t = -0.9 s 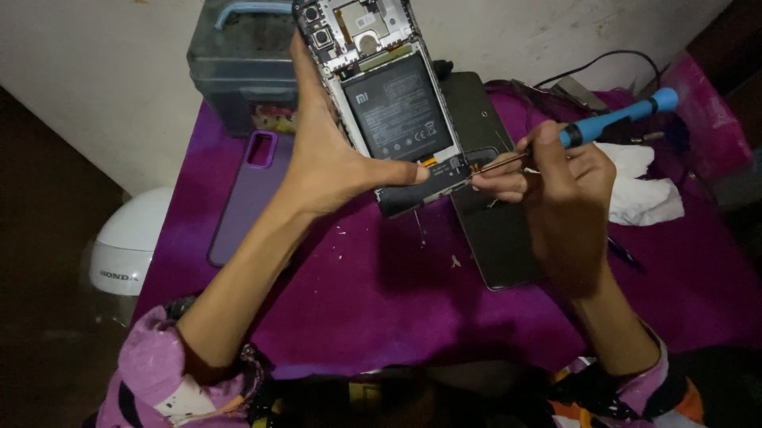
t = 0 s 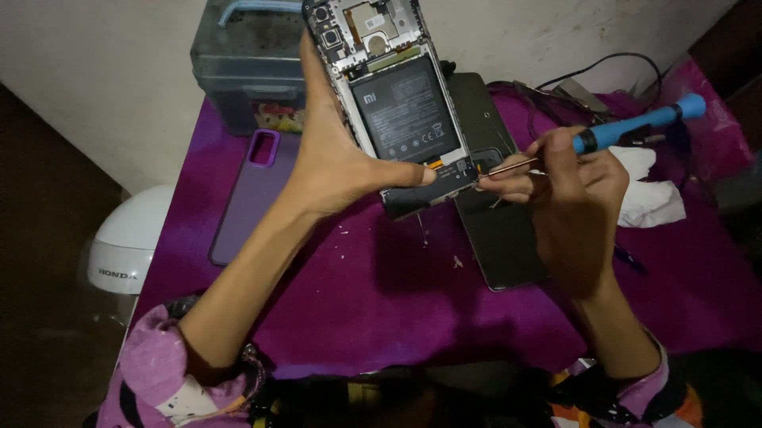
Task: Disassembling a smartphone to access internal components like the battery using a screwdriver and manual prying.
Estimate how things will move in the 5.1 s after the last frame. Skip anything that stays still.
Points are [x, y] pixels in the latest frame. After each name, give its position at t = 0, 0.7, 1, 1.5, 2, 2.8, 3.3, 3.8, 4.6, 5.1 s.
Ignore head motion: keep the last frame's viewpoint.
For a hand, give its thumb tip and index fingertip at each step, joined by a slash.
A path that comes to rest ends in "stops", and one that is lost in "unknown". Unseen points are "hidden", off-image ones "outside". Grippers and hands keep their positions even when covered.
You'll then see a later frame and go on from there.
opened smartphone with exposed battery: [398, 105] [395, 107] [394, 107] [394, 108] [397, 114] [376, 179] [372, 193] [361, 199] stops
blue precision screwdriver: [605, 137] [603, 138] [600, 137] [608, 140] [615, 143] [610, 155] [601, 154] [601, 152] [590, 155] [599, 155]
left hand: [433, 170]/[308, 21] [432, 172]/[307, 22] [431, 171]/[307, 23] [430, 173]/[305, 26] [432, 173]/[310, 34] [404, 210]/[340, 118] [393, 215]/[332, 136] [428, 146]/[441, 127] [465, 180]/[464, 161] [466, 174]/[465, 158]
right hand: [552, 129]/[522, 162] [552, 132]/[522, 161] [550, 130]/[516, 161] [547, 132]/[523, 156] [549, 132]/[528, 160] [532, 155]/[527, 170] [527, 151]/[521, 169] [541, 140]/[523, 155] [537, 130]/[517, 146] [545, 133]/[524, 153]

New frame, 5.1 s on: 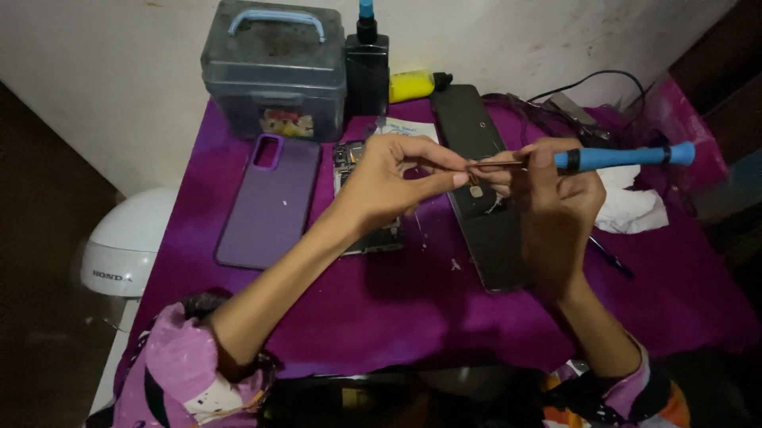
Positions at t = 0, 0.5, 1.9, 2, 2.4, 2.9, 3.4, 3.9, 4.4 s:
opened smartphone with exposed battery: [367, 199] [367, 199] [367, 199] [367, 199] [367, 199] [369, 198] [381, 200] [384, 190] [417, 85]
blue precision screwdriver: [592, 159] [600, 167] [586, 188] [588, 188] [592, 180] [628, 171] [586, 163] [572, 138] [563, 69]
left hand: [466, 177]/[466, 161] [465, 179]/[465, 165] [460, 185]/[465, 179] [461, 185]/[466, 179] [463, 185]/[470, 172] [392, 191]/[348, 156] [407, 214]/[365, 153] [401, 196]/[356, 136] [433, 127]/[360, 48]
right hand: [542, 138]/[522, 157] [556, 149]/[537, 162] [503, 178]/[509, 175] [504, 177]/[511, 175] [517, 167]/[514, 168] [559, 146]/[547, 157] [520, 154]/[524, 144] [519, 148]/[559, 123] [502, 111]/[539, 69]

